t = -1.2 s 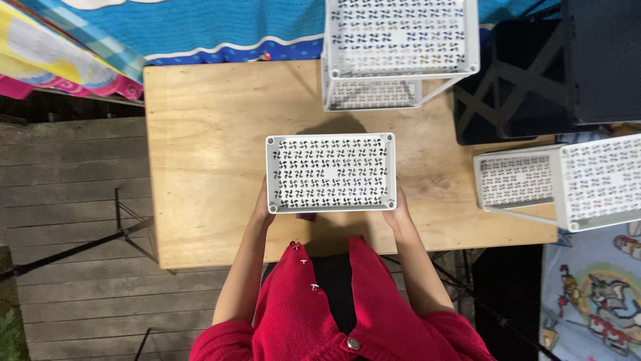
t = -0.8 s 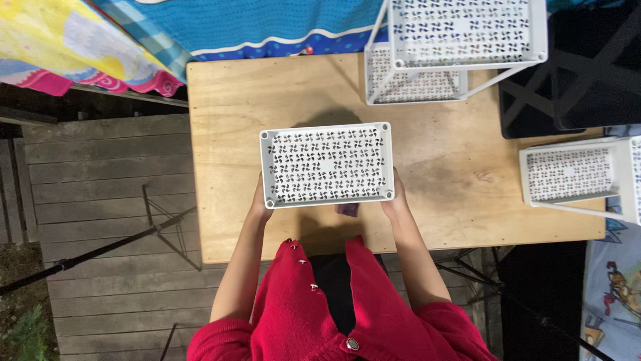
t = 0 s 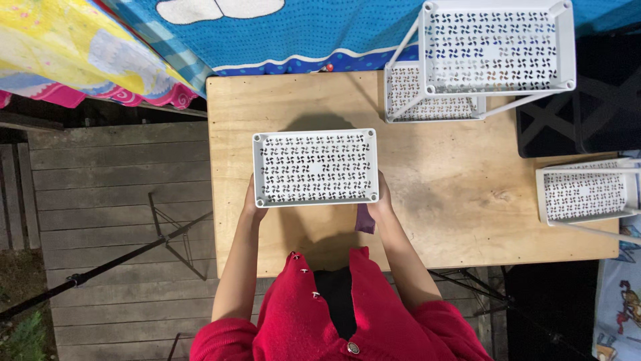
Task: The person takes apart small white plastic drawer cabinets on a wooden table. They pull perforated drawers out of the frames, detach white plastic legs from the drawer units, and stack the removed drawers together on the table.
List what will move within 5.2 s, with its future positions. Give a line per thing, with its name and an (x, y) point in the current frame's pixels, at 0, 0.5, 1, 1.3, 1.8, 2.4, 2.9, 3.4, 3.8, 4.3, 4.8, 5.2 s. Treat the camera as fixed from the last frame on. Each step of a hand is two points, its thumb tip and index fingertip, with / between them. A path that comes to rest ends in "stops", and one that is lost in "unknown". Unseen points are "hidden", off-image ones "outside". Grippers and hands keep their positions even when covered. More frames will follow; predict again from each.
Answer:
stack of white perforated drawers: (316, 167) (315, 166) (301, 146) (295, 134) (294, 133) (294, 127) stops
white perforated drawer rack with legs: (489, 55) (489, 55) (489, 55) (489, 55) (489, 55) (489, 55) (489, 55) (489, 55) (489, 55) (475, 49) (476, 55) (484, 78)
left hand: (257, 160)/(272, 153) (261, 186)/(277, 175) (250, 170)/(264, 158) (246, 162)/(261, 152) (247, 167)/(261, 160) (338, 189)/(344, 186) (420, 168)/(421, 161) (415, 131)/(414, 123) (398, 79)/(391, 59) (389, 79)/(378, 62) (391, 96)/(382, 73) (395, 116)/(386, 92)
right hand: (374, 160)/(360, 153) (376, 180)/(368, 174) (366, 165)/(360, 159) (362, 157)/(357, 152) (364, 154)/(358, 147) (415, 178)/(407, 168) (509, 163)/(500, 154) (542, 126)/(531, 120) (557, 96)/(566, 77) (524, 86)/(549, 58) (529, 94)/(545, 68) (539, 115)/(553, 90)

